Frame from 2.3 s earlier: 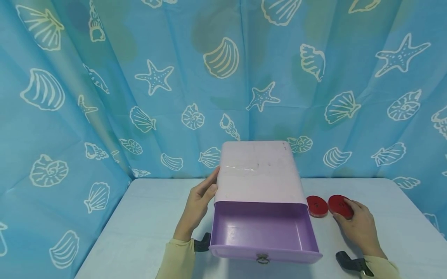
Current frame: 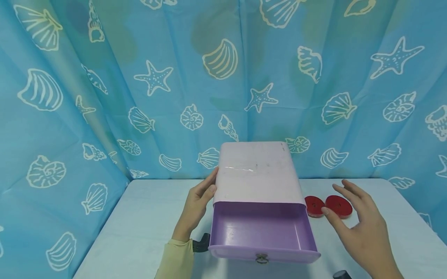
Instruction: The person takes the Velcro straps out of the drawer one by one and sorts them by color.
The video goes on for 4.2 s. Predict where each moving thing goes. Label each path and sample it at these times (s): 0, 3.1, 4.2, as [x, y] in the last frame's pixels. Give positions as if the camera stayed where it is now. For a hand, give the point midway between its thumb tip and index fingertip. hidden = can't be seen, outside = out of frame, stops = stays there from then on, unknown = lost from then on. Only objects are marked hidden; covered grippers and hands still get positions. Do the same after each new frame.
right hand: [328, 193] [266, 266] [260, 249]

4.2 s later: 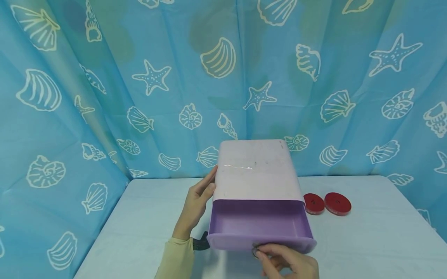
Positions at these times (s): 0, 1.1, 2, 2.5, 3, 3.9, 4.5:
purple plastic drawer: [261, 227] [260, 215] [259, 210] [258, 208] stops
right hand: [259, 246] [259, 226] [258, 215] [258, 211] [258, 209] [262, 224] [258, 227]

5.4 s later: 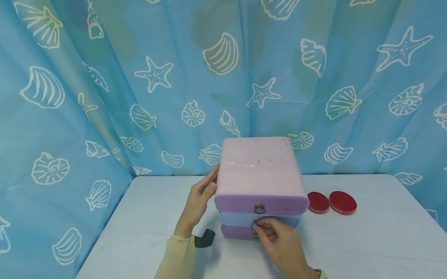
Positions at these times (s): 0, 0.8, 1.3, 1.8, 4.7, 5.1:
light blue plastic drawer: [258, 220] [259, 222] [260, 226] [259, 231] [261, 243] [261, 243]
right hand: [258, 223] [259, 225] [260, 235] [258, 246] unknown

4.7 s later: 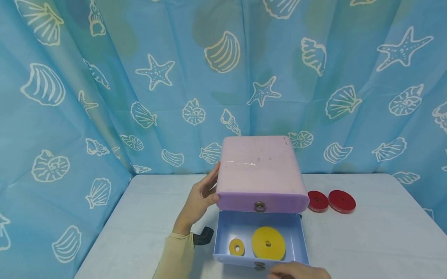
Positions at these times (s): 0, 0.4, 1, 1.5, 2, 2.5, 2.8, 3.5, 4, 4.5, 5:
large yellow Velcro roll: [268, 243] [268, 243] [268, 243] [268, 243] [268, 243] [268, 243] [268, 243] [269, 242] [267, 240] [268, 239] [277, 238]

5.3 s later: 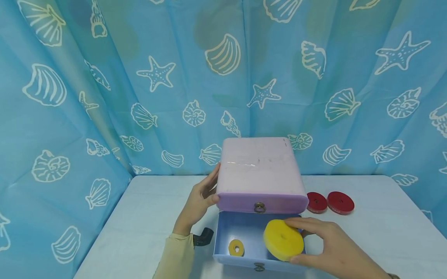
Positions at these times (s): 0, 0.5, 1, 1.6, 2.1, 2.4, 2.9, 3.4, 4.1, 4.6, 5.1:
large yellow Velcro roll: [284, 239] [296, 242] [308, 244] [317, 238] [320, 230] [321, 225] [321, 221] [320, 222] stops
right hand: [287, 234] [297, 235] [308, 238] [318, 234] [322, 227] [321, 222] [321, 219] [321, 220] [322, 223] stops

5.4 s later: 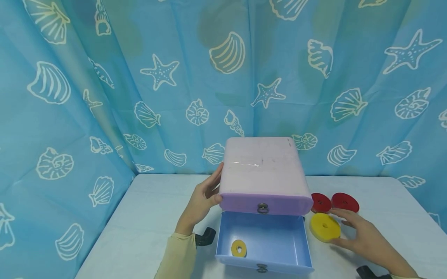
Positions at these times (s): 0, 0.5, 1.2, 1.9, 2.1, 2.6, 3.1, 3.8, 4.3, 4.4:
right hand: [326, 224] [321, 218] [300, 227] [267, 236] [259, 237] [246, 237] [240, 241] [242, 251] stops

